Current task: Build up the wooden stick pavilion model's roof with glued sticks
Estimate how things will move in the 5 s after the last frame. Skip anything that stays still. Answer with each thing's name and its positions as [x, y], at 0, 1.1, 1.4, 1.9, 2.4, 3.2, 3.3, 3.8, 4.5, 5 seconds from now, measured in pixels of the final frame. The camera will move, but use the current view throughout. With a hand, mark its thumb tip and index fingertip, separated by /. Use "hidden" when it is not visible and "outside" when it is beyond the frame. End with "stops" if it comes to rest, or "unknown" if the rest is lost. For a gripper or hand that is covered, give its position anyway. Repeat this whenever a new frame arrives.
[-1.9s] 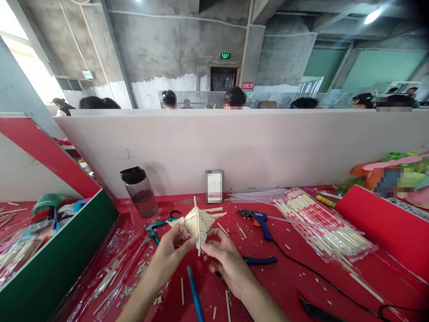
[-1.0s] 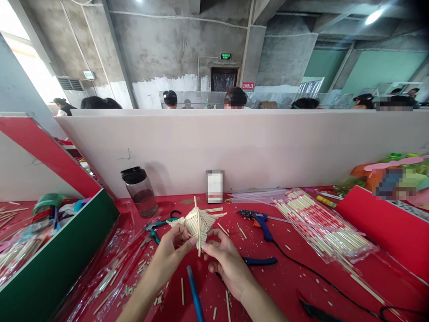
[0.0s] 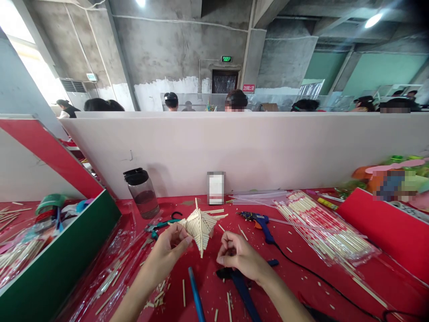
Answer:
left hand: [195, 236]/[186, 242] [184, 286]/[187, 284] [197, 314]/[203, 308] [219, 285]/[212, 283] [214, 308]/[217, 295] [183, 287]/[188, 290] [166, 276]/[172, 279] [144, 267]/[141, 278] outside outside
right hand: [218, 260]/[226, 249] [229, 273]/[242, 267] [218, 309]/[229, 296] outside [219, 305]/[229, 295] [219, 309]/[226, 303] [224, 299]/[228, 292] [233, 278]/[233, 278] [230, 288]/[222, 294] [230, 291]/[222, 297]

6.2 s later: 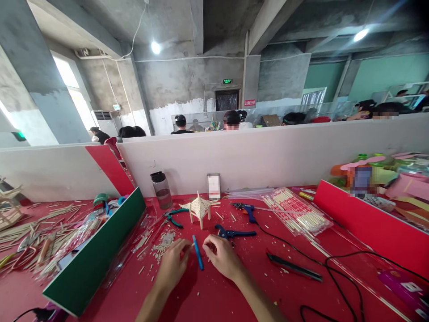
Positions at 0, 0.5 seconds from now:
left hand: [189, 247]/[192, 249] [163, 252]/[166, 249]
right hand: [205, 246]/[205, 251] [207, 221]/[211, 224]

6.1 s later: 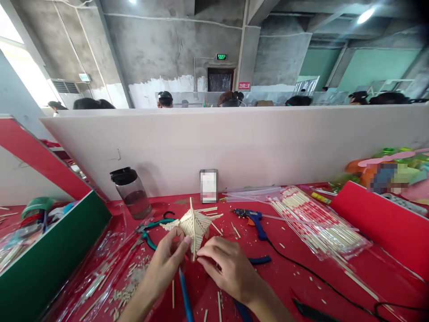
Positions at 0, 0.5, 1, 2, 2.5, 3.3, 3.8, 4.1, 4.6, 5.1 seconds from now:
right hand: [201, 258]/[196, 258] [203, 255]/[196, 255] [201, 253]/[198, 257] [204, 251]/[198, 257] [206, 252]/[199, 258] [207, 250]/[200, 257] [208, 249]/[203, 255] [201, 251]/[194, 252] [199, 249]/[196, 255] [204, 251]/[198, 256]

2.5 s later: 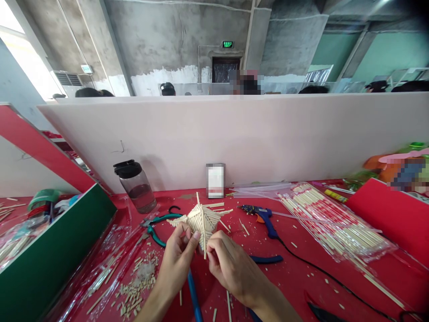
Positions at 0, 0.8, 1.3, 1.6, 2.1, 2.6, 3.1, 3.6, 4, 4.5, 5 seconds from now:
left hand: [200, 231]/[188, 244] [202, 232]/[191, 243] [196, 229]/[187, 242] [197, 230]/[188, 242] [197, 230]/[188, 242] [199, 232]/[190, 241] [198, 231]/[189, 238] [174, 283]/[176, 274] [171, 282]/[178, 279] [167, 278]/[173, 280] [209, 287]/[205, 294]
right hand: [215, 251]/[208, 257] [216, 249]/[209, 256] [218, 248]/[213, 255] [211, 250]/[203, 251] [208, 248]/[204, 253] [213, 249]/[207, 255] [217, 254]/[219, 260] [245, 268]/[227, 270] [246, 270]/[234, 277] [241, 281]/[227, 286] [220, 297]/[209, 295]

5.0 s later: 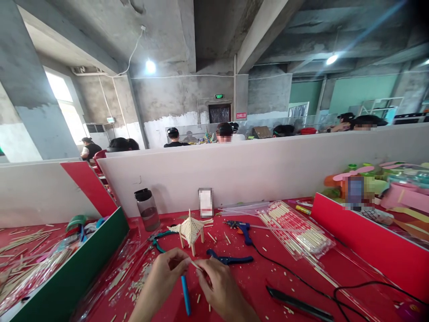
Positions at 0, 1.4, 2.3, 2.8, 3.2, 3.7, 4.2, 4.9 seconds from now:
short wooden stick piece: [195, 265] [196, 271] [194, 272] [195, 254] [195, 246] stops
left hand: [192, 259]/[190, 267] [189, 271]/[192, 277] [191, 269]/[192, 274] [188, 249]/[190, 252] [191, 233]/[190, 238] [190, 238]/[188, 240] stops
right hand: [200, 271]/[193, 269] [201, 273]/[195, 272] [201, 273]/[194, 273] [201, 256]/[198, 260] [199, 247]/[196, 251] [197, 245]/[195, 251] [199, 245]/[196, 251] [194, 243]/[194, 252]

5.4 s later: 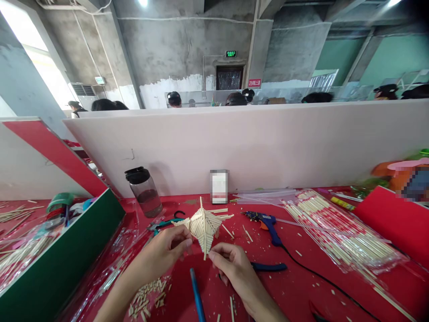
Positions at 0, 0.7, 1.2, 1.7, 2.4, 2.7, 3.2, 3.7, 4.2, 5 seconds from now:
short wooden stick piece: [208, 255] hidden hidden hidden hidden hidden hidden [221, 251] [212, 254] [211, 252]
left hand: [194, 239]/[190, 250] [213, 245]/[208, 260] [220, 244]/[218, 260] [217, 243]/[215, 258] [216, 251]/[208, 256] [214, 250]/[209, 256] [213, 251]/[208, 256] [208, 249]/[203, 256] [206, 252]/[201, 260] [203, 259]/[196, 270]
right hand: [206, 251]/[210, 262] [214, 247]/[217, 258] [223, 248]/[225, 257] [221, 247]/[223, 252] [216, 247]/[219, 251] [214, 251]/[215, 252] [214, 248]/[215, 252] [221, 251]/[222, 255] [212, 254]/[216, 258] [212, 250]/[214, 256]

